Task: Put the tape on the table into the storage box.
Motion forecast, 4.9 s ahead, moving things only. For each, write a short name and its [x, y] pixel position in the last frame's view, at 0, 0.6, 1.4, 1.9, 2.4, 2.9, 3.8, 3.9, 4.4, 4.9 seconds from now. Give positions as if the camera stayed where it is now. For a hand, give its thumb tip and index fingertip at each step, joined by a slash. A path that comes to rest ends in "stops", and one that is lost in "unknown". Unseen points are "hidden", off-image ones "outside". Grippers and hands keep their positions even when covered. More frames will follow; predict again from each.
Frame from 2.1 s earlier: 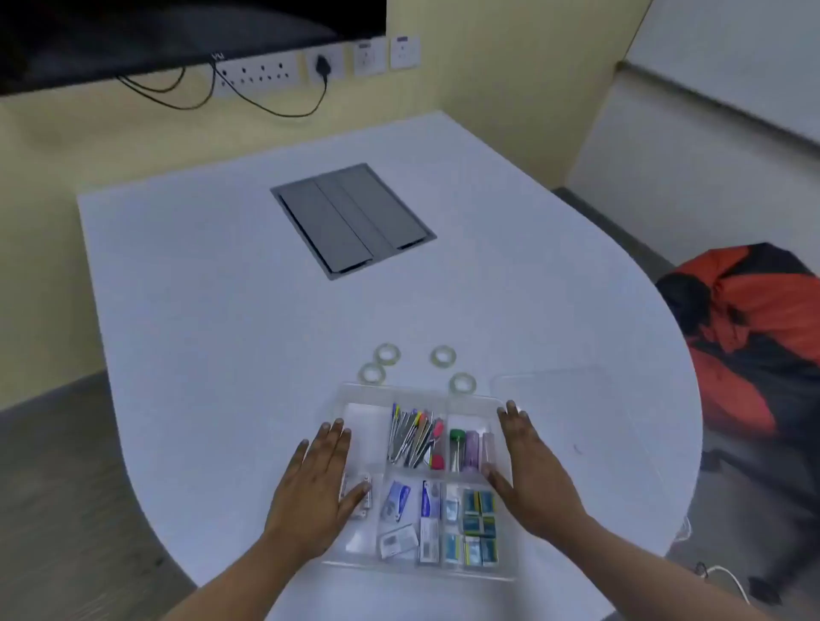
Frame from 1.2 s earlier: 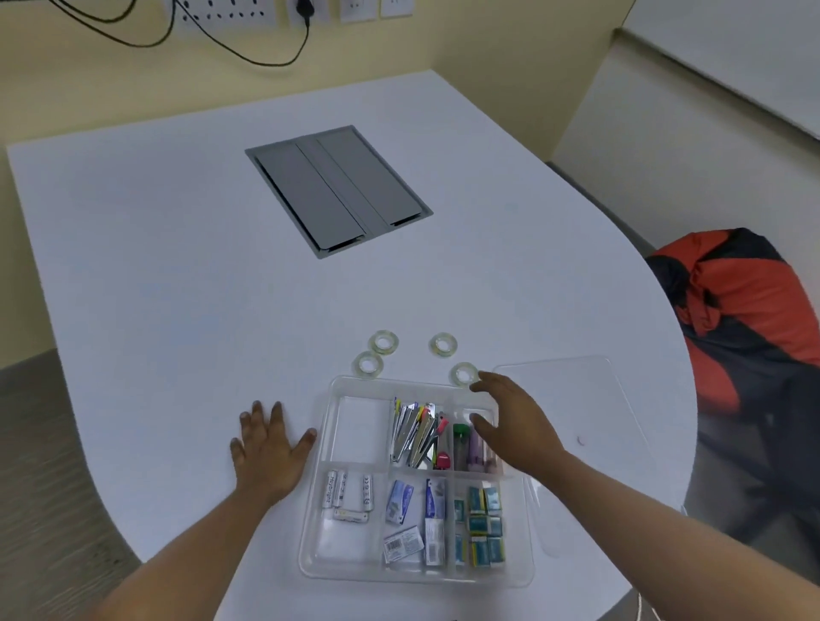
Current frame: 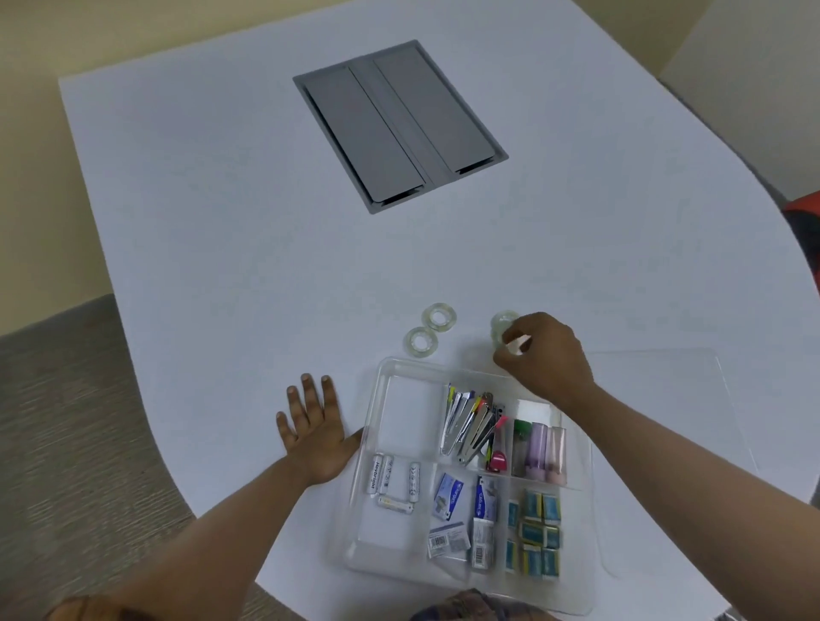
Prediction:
clear tape roll: [509, 341] [416, 424] [418, 438] stops
clear tape roll: [505, 323] [505, 323] [504, 323] [512, 332] [425, 383] [404, 430] [399, 435] stops
clear tape roll: [420, 342] [420, 342] [420, 342] [420, 342] [420, 342] [420, 342] [422, 340] [423, 337] [404, 330] [402, 404]
left hand: [370, 427]/[321, 377] [371, 426]/[322, 377] [371, 425]/[321, 377] [372, 426]/[320, 377] [372, 427]/[321, 378] [374, 425]/[320, 377] [432, 334]/[411, 316] [444, 341]/[417, 328] [418, 350]/[402, 309] [401, 432]/[398, 420]
right hand: [496, 354]/[500, 342] [437, 432]/[433, 433] [513, 330]/[500, 301] [516, 343]/[506, 319] [426, 404]/[423, 391] [410, 430]/[402, 422] [500, 404]/[517, 360] stops

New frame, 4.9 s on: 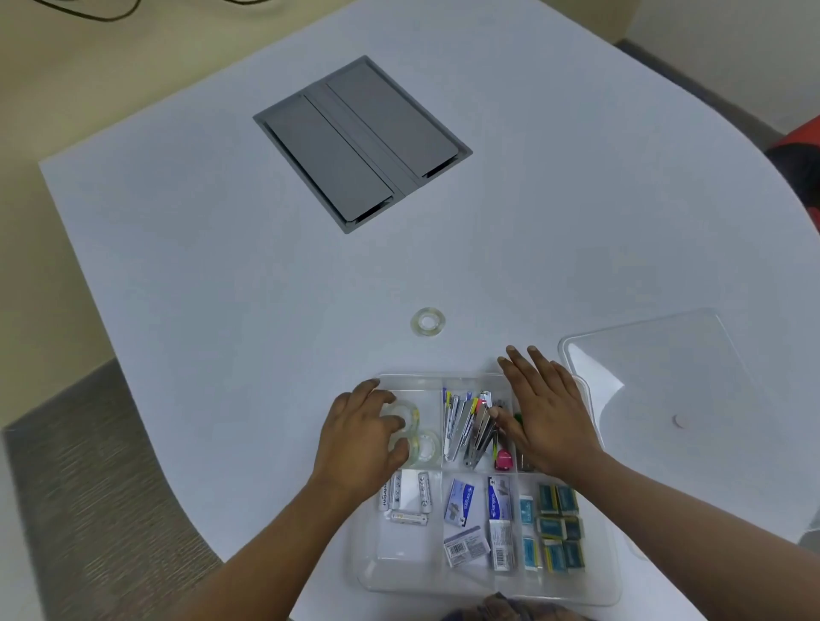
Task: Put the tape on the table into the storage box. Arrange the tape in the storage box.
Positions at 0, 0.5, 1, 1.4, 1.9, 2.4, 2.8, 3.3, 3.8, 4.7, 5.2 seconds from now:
clear tape roll: [428, 321] [428, 321] [430, 321] [429, 330] [418, 380] [424, 428] [416, 413] [411, 411] [398, 423] hidden hidden
left hand: [401, 447]/[397, 435] [401, 409]/[396, 397] [435, 335]/[424, 299] [429, 341]/[426, 309] [426, 395]/[416, 365] [435, 436]/[425, 410] [350, 413]/[321, 389] [359, 448]/[325, 409] [363, 451]/[330, 408] stops
right hand: [494, 402]/[505, 359] [491, 407]/[503, 359] [493, 404]/[503, 357] [492, 405]/[502, 359] [494, 404]/[504, 361] [493, 403]/[504, 364] [475, 411]/[472, 374] [420, 420]/[421, 409] [405, 432]/[396, 420] [416, 413]/[403, 412] [417, 412]/[415, 404]

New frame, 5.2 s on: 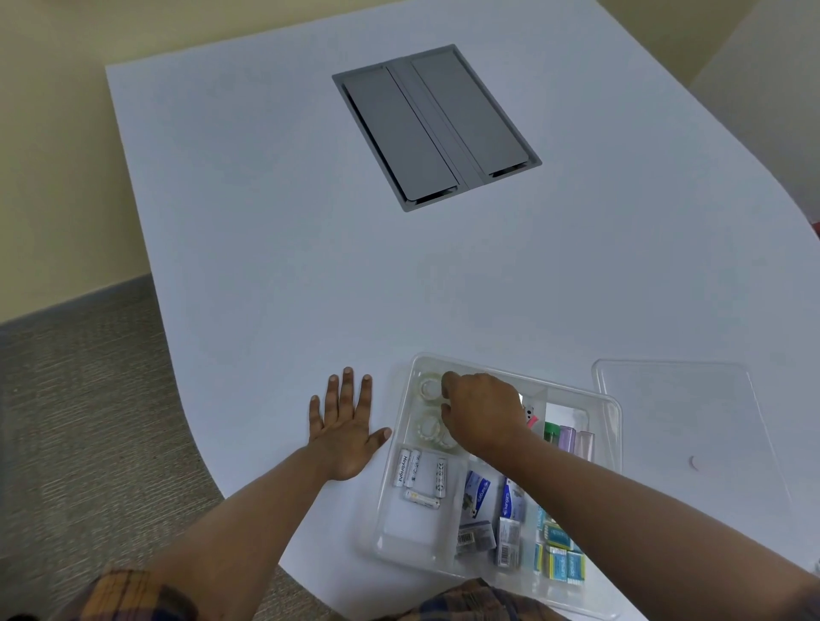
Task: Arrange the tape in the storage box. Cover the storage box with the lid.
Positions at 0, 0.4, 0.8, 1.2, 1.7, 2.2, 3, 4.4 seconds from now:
clear plastic lid: [694, 462] [694, 462] [694, 462] [694, 462] [694, 462] [694, 462] [694, 462] [717, 431]
left hand: [386, 428]/[363, 377] [387, 428]/[362, 377] [386, 427]/[362, 377] [387, 428]/[362, 377] [387, 427]/[363, 376] [386, 428]/[363, 377] [386, 427]/[363, 375] [613, 498]/[600, 440]
right hand: [451, 398]/[449, 390] [451, 414]/[444, 397] [472, 419]/[457, 416] [464, 427]/[458, 429] [456, 401]/[440, 382] [466, 413]/[451, 408] [464, 408]/[445, 396] [711, 549]/[707, 533]

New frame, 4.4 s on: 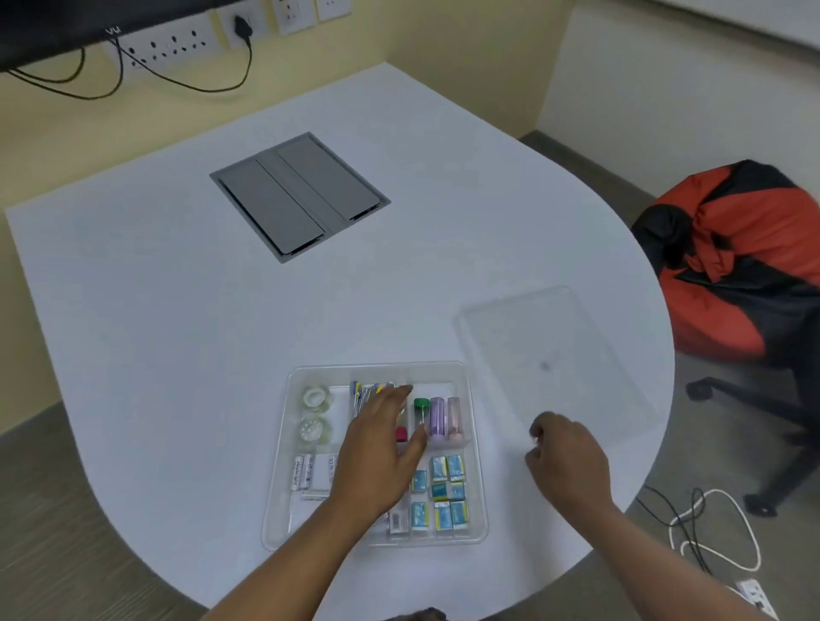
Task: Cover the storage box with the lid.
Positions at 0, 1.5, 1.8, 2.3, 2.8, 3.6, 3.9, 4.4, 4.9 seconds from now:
clear plastic lid: [551, 368] [354, 429] [365, 457] [379, 445] [387, 437] [382, 387] stops
clear storage box with stationery: [378, 455] [378, 455] [378, 455] [378, 455] [397, 447] [391, 404] stops
left hand: [422, 422]/[409, 383] [250, 426]/[256, 431] [269, 454]/[254, 482] [283, 448]/[280, 443] [314, 441]/[285, 389] [301, 451]/[299, 338] [299, 445]/[298, 334] [299, 458]/[305, 357] [298, 467]/[306, 355]
right hand: [545, 456]/[537, 443] [453, 341]/[454, 321] [434, 392]/[454, 357] [477, 419]/[478, 392] [458, 425]/[467, 367] [459, 415]/[451, 318] [460, 422]/[453, 317] [477, 452]/[458, 340] [474, 458]/[460, 340]

